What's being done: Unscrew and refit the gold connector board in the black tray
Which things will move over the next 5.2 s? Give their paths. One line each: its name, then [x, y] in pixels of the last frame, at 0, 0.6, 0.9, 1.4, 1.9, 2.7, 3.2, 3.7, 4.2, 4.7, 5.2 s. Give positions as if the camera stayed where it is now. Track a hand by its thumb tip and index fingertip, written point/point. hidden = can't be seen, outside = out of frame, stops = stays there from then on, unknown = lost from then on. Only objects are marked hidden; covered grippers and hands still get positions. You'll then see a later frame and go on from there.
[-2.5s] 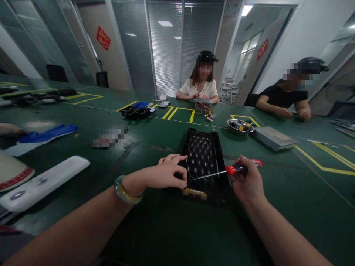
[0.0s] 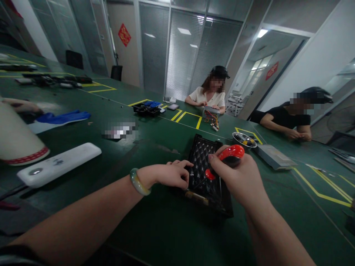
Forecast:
red and black screwdriver: [220, 164] [212, 162] [210, 163] [207, 161] [208, 160] [210, 162] [211, 161] [227, 159] [231, 154] [220, 156] [231, 154]
left hand: [187, 190]/[186, 188] [188, 189]/[186, 188] [187, 189]/[186, 188] [187, 188]/[186, 188] [187, 188]/[185, 188] [188, 189]/[186, 188] [188, 189]/[187, 188] [188, 191]/[187, 188] [190, 180]/[189, 180] [194, 173]/[193, 172] [198, 181]/[199, 177]
right hand: [208, 155]/[214, 165] [203, 159]/[208, 160] [201, 160]/[205, 162] [199, 163]/[203, 148] [199, 164]/[204, 145] [202, 164]/[204, 145] [206, 165]/[208, 144] [218, 154]/[224, 139] [224, 149]/[230, 139] [214, 152]/[219, 144] [227, 144]/[233, 139]

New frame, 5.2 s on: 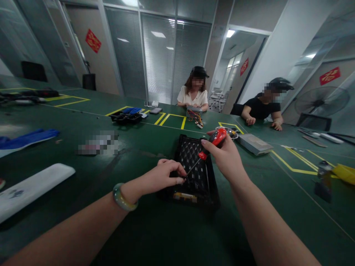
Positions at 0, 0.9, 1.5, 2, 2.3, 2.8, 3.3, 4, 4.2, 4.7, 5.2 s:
red and black screwdriver: [209, 149] [233, 164] [232, 165] [235, 166] [235, 167] [235, 167] [240, 168] [231, 177] [229, 177] [220, 174] [221, 173]
left hand: [183, 181]/[184, 177] [182, 167]/[180, 171] [180, 164]/[179, 167] [190, 177]/[189, 179] [197, 189]/[196, 191] [197, 192]/[196, 193] [198, 189]/[199, 193] [190, 191]/[197, 195] stops
right hand: [204, 140]/[209, 134] [237, 155]/[241, 154] [237, 156]/[241, 157] [238, 156]/[241, 156] [237, 158]/[242, 156] [237, 157]/[242, 156] [243, 157]/[248, 155] [227, 169]/[237, 162] [222, 171]/[236, 158] [217, 173]/[222, 154] [216, 171]/[226, 151]

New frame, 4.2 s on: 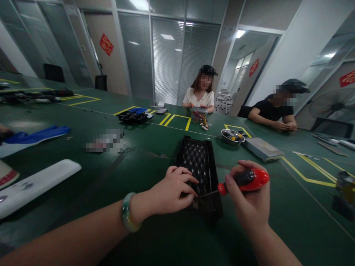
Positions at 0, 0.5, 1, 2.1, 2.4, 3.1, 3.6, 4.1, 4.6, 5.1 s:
red and black screwdriver: [233, 185] [224, 181] [225, 179] [229, 179] [229, 181] [228, 180] [227, 180] [228, 180] [245, 174] [226, 173]
left hand: [191, 198]/[199, 201] [191, 198]/[199, 201] [191, 199]/[199, 200] [192, 198]/[198, 201] [192, 199]/[199, 201] [192, 200]/[199, 201] [192, 199]/[201, 201] [191, 198]/[199, 201] [189, 185]/[195, 186] [187, 179]/[192, 181]
right hand: [226, 178]/[241, 165] [221, 180]/[227, 160] [219, 178]/[231, 156] [224, 176]/[239, 154] [226, 177]/[240, 155] [229, 178]/[240, 157] [226, 178]/[235, 157] [220, 176]/[218, 173] [236, 168]/[235, 169] [219, 171]/[219, 172]

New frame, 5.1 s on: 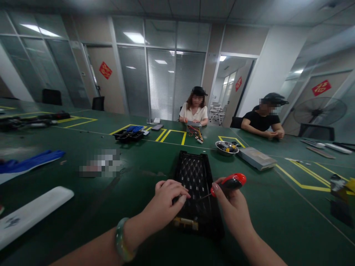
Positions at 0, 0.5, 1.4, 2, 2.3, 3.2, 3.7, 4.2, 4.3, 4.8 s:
red and black screwdriver: [222, 187] [224, 185] [225, 191] [222, 193] [223, 192] [231, 190] [232, 191] [232, 192] [232, 192] [232, 195]
left hand: [185, 197]/[190, 198] [184, 196]/[189, 198] [185, 198]/[191, 197] [185, 199]/[191, 198] [187, 204]/[193, 203] [194, 224]/[202, 224] [195, 229]/[205, 229] stops
right hand: [214, 186]/[215, 187] [218, 181]/[219, 182] [224, 179]/[228, 187] [220, 181]/[225, 190] [221, 181]/[225, 189] [223, 183]/[226, 185] [222, 186]/[225, 188] [223, 187]/[225, 189] stops

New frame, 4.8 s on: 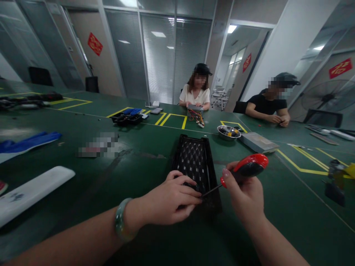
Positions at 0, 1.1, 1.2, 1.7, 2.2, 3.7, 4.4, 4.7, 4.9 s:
red and black screwdriver: [234, 175] [225, 173] [224, 172] [231, 175] [255, 166] [200, 172] stops
left hand: [193, 206]/[205, 206] [194, 208]/[207, 207] [193, 208]/[206, 206] [194, 208]/[206, 206] [194, 207]/[206, 205] [171, 162]/[173, 150] [172, 165]/[172, 155] [173, 162]/[173, 156] [173, 160]/[174, 156]
right hand: [224, 170]/[226, 172] [223, 172]/[227, 151] [224, 172]/[233, 149] [225, 170]/[243, 145] [260, 165]/[268, 154] [208, 173]/[200, 168] [212, 169]/[211, 170] [208, 170]/[212, 171] [209, 170]/[213, 170]

